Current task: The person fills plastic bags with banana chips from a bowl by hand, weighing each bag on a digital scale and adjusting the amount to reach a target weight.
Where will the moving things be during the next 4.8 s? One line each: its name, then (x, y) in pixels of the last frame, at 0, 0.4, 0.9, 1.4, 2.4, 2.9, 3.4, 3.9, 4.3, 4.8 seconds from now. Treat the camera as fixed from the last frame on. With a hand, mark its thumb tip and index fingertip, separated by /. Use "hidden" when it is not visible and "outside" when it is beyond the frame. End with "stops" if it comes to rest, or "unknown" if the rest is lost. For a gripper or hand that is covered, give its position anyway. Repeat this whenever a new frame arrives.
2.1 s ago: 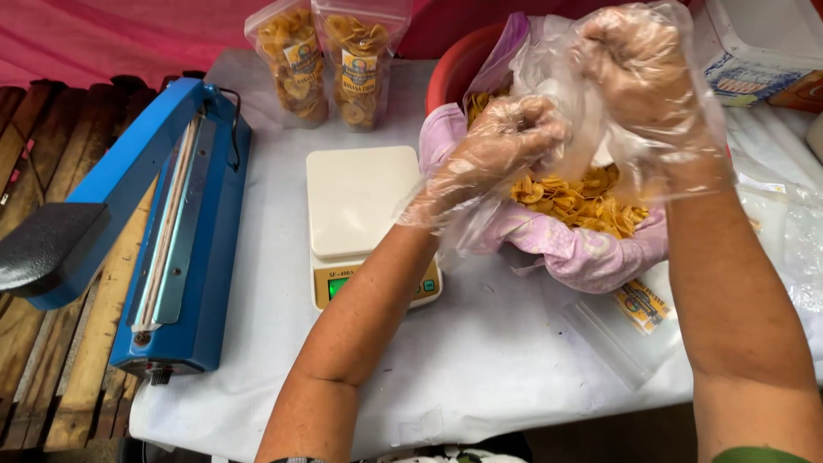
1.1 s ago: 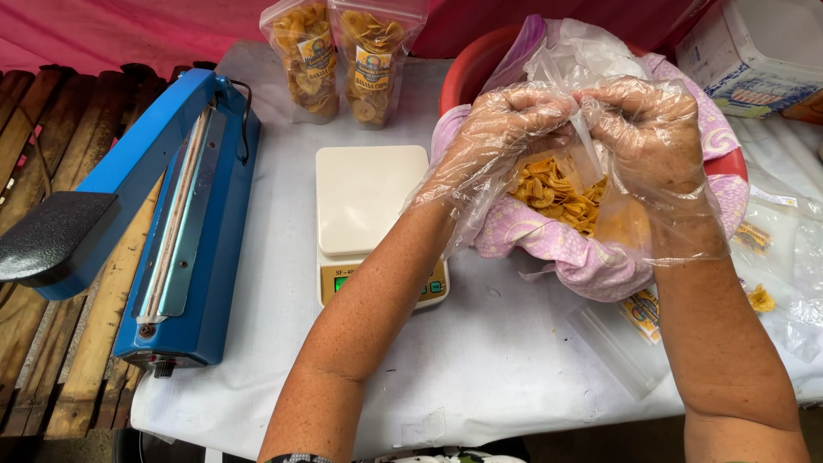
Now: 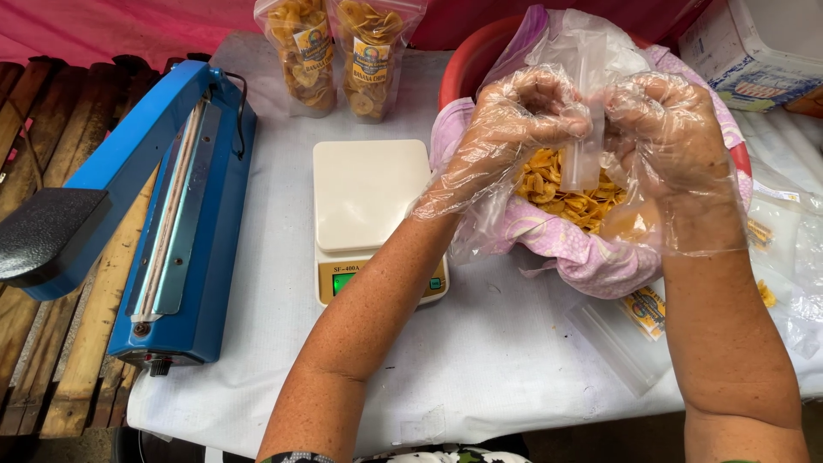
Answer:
left hand: (579, 128)/(569, 98) (577, 122)/(569, 95) (575, 117)/(568, 89) (576, 118)/(570, 89) (584, 123)/(565, 118) (582, 119)/(563, 114) (583, 121)/(568, 117) (573, 119)/(576, 120) stops
right hand: (612, 101)/(606, 103) (614, 103)/(611, 112) (611, 124)/(600, 97) (607, 131)/(598, 101) (595, 128)/(596, 116) (608, 126)/(597, 110) (605, 121)/(595, 105) (593, 120)/(601, 106) stops

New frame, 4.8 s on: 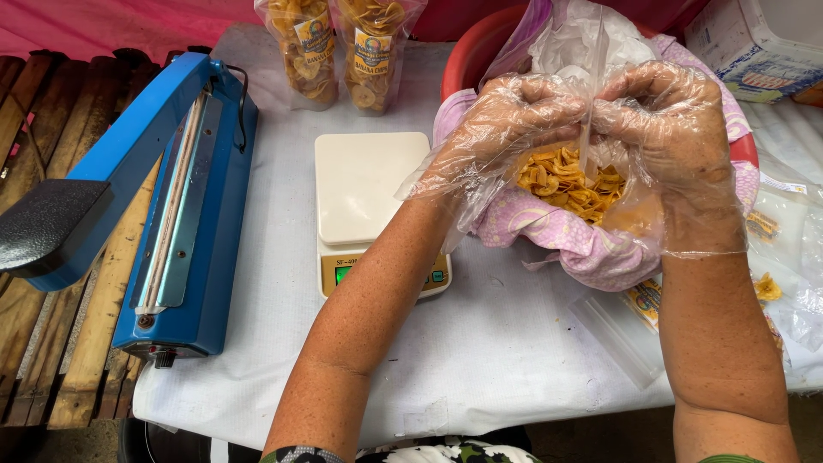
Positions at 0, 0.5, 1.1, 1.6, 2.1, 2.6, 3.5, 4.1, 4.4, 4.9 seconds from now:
clear zip bag with label: (590, 109) (584, 109) (593, 91) (587, 124) (603, 96) (589, 78) (616, 99) (610, 102) (610, 121) (628, 137)
left hand: (576, 106)/(579, 114) (578, 123)/(570, 116) (580, 107)/(580, 97) (576, 110)/(575, 121) (596, 134)/(588, 139) (595, 125)/(592, 118) (615, 145)/(657, 3) (579, 138)/(631, 21) (612, 158)/(694, 58) (608, 160)/(671, 117)
right hand: (597, 115)/(608, 100) (585, 110)/(590, 102) (595, 88)/(582, 102) (580, 95)/(576, 114) (593, 106)/(594, 112) (593, 83)/(600, 79) (645, 104)/(630, 85) (634, 149)/(637, 108) (637, 149)/(612, 120) (729, 68)/(678, 65)

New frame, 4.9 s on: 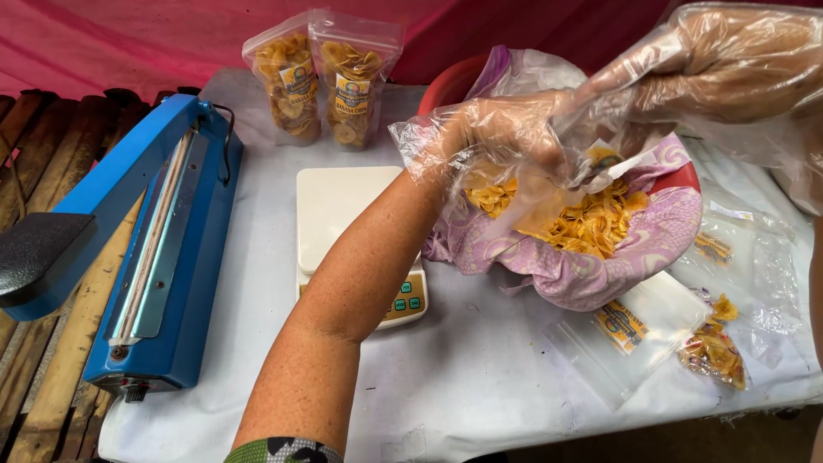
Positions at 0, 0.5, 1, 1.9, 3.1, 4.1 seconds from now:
clear zip bag with label: (579, 157) (584, 146) (549, 137) (498, 53) (538, 91) (563, 103)
left hand: (560, 176)/(613, 139) (546, 177)/(578, 136) (558, 152)/(579, 24) (552, 70)/outside (564, 127)/(535, 30) (562, 152)/(557, 45)
right hand: (657, 97)/(616, 95) (732, 139)/(698, 132) (579, 151)/(564, 133) (514, 214)/(506, 195) (567, 240)/(557, 187) (659, 92)/(634, 78)

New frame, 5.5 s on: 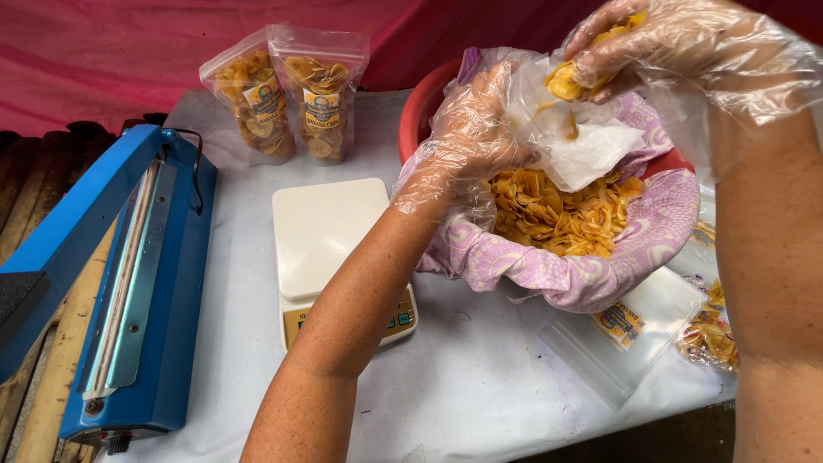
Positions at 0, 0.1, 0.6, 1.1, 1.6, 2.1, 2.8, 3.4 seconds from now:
clear zip bag with label: (535, 105) (532, 103) (532, 99) (466, 59) (485, 60) (513, 74) (538, 102) (535, 103)
handful of banana chips: (585, 67) (585, 72) (537, 100) (466, 77) (478, 83) (493, 100) hidden hidden
handful of banana chips: hidden hidden hidden hidden hidden (550, 179) (617, 56) (570, 98)
left hand: (536, 159)/(518, 69) (537, 158)/(518, 69) (536, 154)/(520, 57) (530, 78)/(439, 7) (535, 80)/(454, 6) (542, 112)/(486, 13) (543, 155)/(525, 56) (541, 162)/(509, 63)
right hand: (582, 72)/(573, 60) (576, 76)/(570, 66) (580, 72)/(566, 52) (542, 220)/(511, 172) (501, 247)/(477, 202) (559, 188)/(541, 164) (623, 56)/(624, 29) (589, 88)/(587, 72)

